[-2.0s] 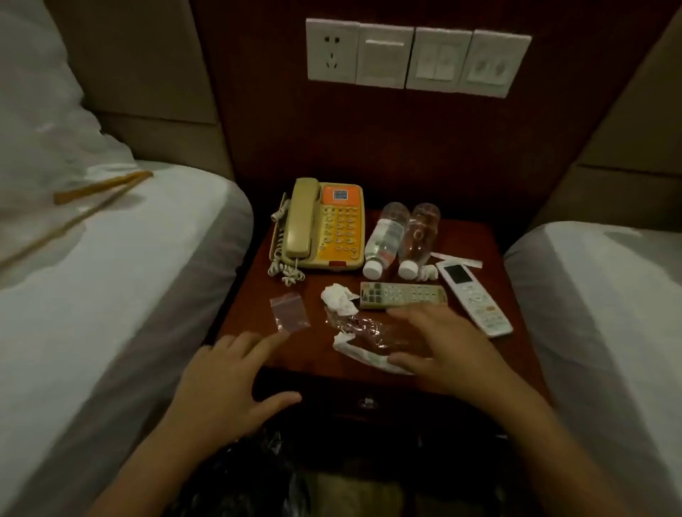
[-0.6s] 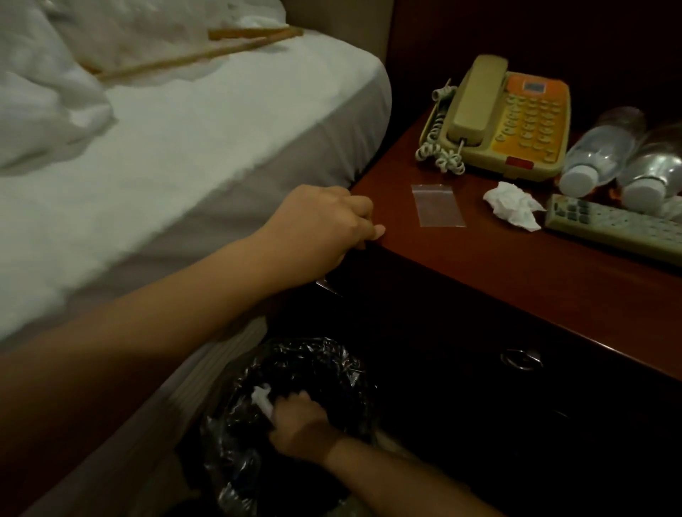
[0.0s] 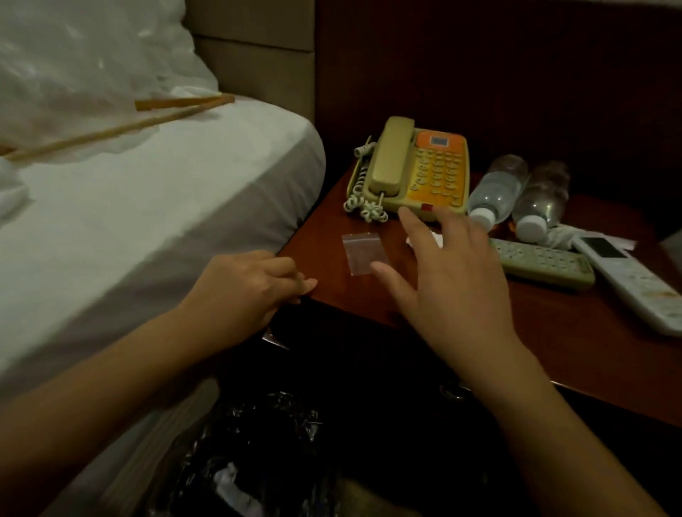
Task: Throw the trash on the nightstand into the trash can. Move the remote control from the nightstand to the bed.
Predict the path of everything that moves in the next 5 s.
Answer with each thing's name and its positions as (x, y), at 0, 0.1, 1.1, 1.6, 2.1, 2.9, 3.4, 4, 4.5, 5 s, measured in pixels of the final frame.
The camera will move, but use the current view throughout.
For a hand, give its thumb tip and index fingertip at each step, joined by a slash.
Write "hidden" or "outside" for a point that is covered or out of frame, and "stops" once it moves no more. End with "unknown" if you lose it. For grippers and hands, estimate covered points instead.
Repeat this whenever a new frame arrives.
crumpled white tissue with small zip bag: (435, 241) (435, 241) (362, 264) (264, 450) hidden hidden hidden hidden hidden hidden
small crumpled tissue with white paper strip: (563, 236) (563, 236) (563, 236) (563, 236) (563, 236) (563, 236) (563, 236) (561, 232) (570, 208) (577, 197)
left hand: (303, 288)/(313, 287) (304, 291)/(313, 288) (281, 290)/(296, 290) (286, 284)/(288, 286) (290, 279)/(292, 285) (329, 321)/(334, 286) (467, 291)/(462, 255) (488, 283)/(476, 246) (486, 282)/(475, 250) (479, 283)/(465, 258)
right hand: (374, 259)/(406, 206) (357, 274)/(388, 213) (340, 316)/(351, 308) (279, 472)/(264, 448) (288, 482)/(287, 455) (299, 449)/(297, 394) (509, 285)/(506, 242) (541, 239)/(556, 234) (555, 221)/(564, 211) (575, 203)/(570, 201)

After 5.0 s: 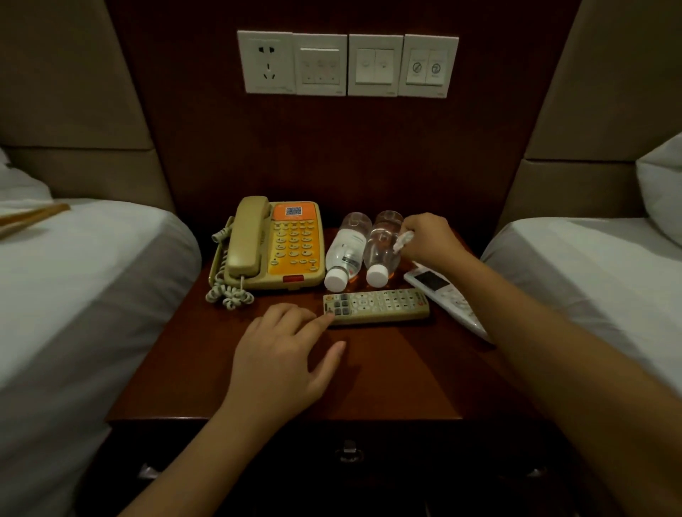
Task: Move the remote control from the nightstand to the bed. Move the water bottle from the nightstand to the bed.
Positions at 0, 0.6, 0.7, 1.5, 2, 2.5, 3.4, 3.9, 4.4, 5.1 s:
small crumpled tissue with white paper strip: (403, 241) outside outside hidden hidden hidden hidden hidden hidden hidden
white air-conditioner remote: (450, 301) (450, 301) (450, 301) (450, 301) (443, 294) (500, 270) outside stops
beige TV remote: (376, 306) (376, 306) (376, 306) (376, 306) (376, 306) (400, 312) (472, 300) (533, 269) (609, 247) (621, 252)
left hand: (337, 344)/(325, 320) (105, 412)/(106, 375) (94, 425)/(94, 385) (242, 337)/(239, 284) (385, 328)/(381, 276) (413, 324)/(398, 277) (480, 310)/(475, 266) (547, 282)/(544, 226) (421, 318)/(409, 263) (349, 307)/(343, 267)
right hand: (405, 244)/(400, 245) outside outside outside/(175, 483) (429, 316)/(427, 275) (494, 291)/(488, 258) (485, 324)/(471, 282) (523, 297)/(533, 244) (604, 262)/(631, 248) (382, 290)/(367, 263)

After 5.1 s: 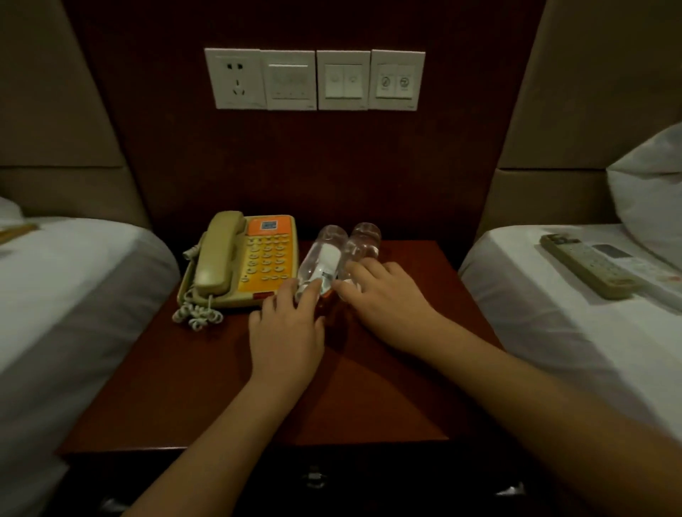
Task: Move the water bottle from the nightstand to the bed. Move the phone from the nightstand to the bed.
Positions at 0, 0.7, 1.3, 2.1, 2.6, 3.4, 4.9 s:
clear water bottle with white cap: (321, 263) (315, 268) (321, 268) (663, 284) outside outside hidden
clear water bottle with white cap: (360, 252) (377, 264) (384, 275) outside outside outside hidden
left hand: (320, 324)/(314, 283) (313, 248)/(304, 231) (357, 284)/(304, 225) outside/(673, 227) outside outside (232, 273)/(195, 236)
right hand: (354, 305)/(338, 278) (369, 246)/(371, 218) (358, 293)/(396, 233) outside outside outside (265, 259)/(292, 233)

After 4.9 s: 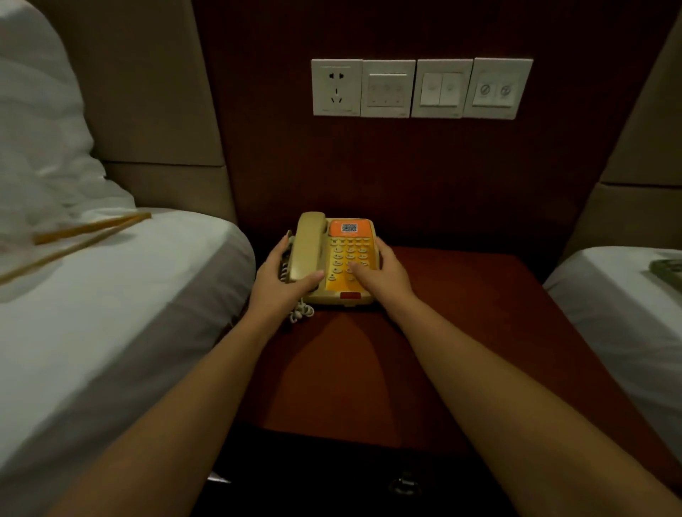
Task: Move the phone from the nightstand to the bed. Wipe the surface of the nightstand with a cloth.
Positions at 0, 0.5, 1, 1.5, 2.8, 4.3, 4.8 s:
beige and orange corded telephone: (332, 259) (331, 264) (369, 281) (600, 262) outside stops
left hand: (322, 271)/(288, 233) (322, 276)/(299, 243) (368, 293)/(344, 249) (636, 279)/(574, 224) (646, 307)/(587, 231) (365, 388)/(348, 323) (363, 391)/(348, 325)
right hand: (350, 261)/(374, 237) (352, 261)/(368, 256) (402, 278)/(425, 267) (669, 261)/(680, 259) (647, 236)/(649, 215) unknown

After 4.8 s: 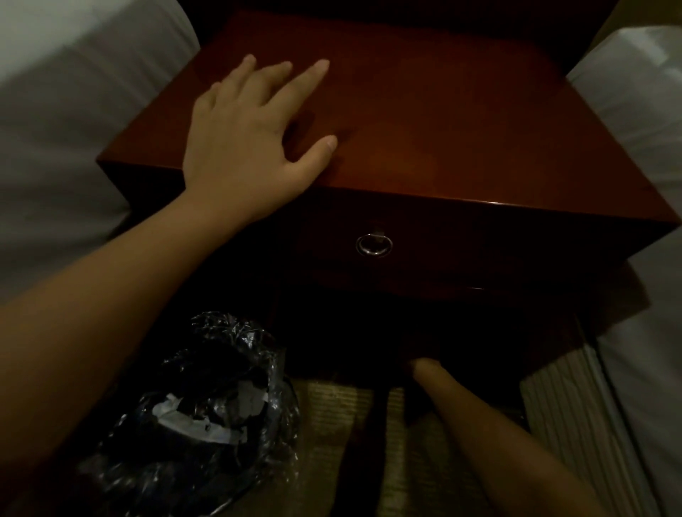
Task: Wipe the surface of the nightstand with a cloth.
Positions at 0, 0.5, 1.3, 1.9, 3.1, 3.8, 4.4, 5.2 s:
dark blue cloth: hidden hidden (372, 323) (384, 266) (295, 53) (242, 79) (248, 111) (278, 99)
left hand: (332, 133)/(315, 52) (332, 134)/(316, 53) (334, 139)/(324, 65) (308, 152)/(309, 72) (229, 106)/(223, 75) (218, 89)/(208, 45) (164, 42)/(173, 31) (179, 59)/(180, 27)

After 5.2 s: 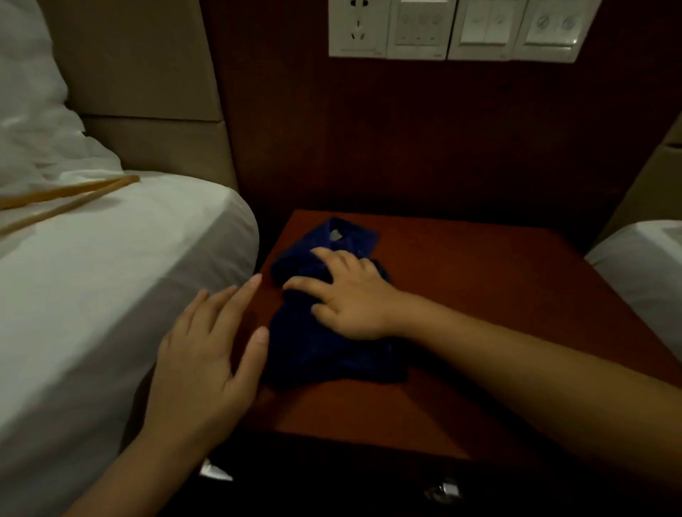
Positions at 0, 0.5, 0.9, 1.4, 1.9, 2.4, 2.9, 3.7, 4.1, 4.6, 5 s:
dark blue cloth: (332, 309) (624, 398) (551, 278) (326, 271) (513, 266) (582, 366) (428, 374) (465, 317) (472, 373) (518, 399) (552, 387)
left hand: (263, 327)/(261, 280) (283, 348)/(278, 289) unknown
right hand: (307, 304)/(284, 279) (610, 402)/(556, 353) (533, 260)/(512, 237) (304, 269)/(287, 247) (502, 252)/(486, 231) (565, 358)/(521, 312) (414, 410)/(374, 355) (446, 309)/(423, 276) (464, 338)/(439, 315) (505, 298)/(507, 276) (570, 311)/(565, 269)

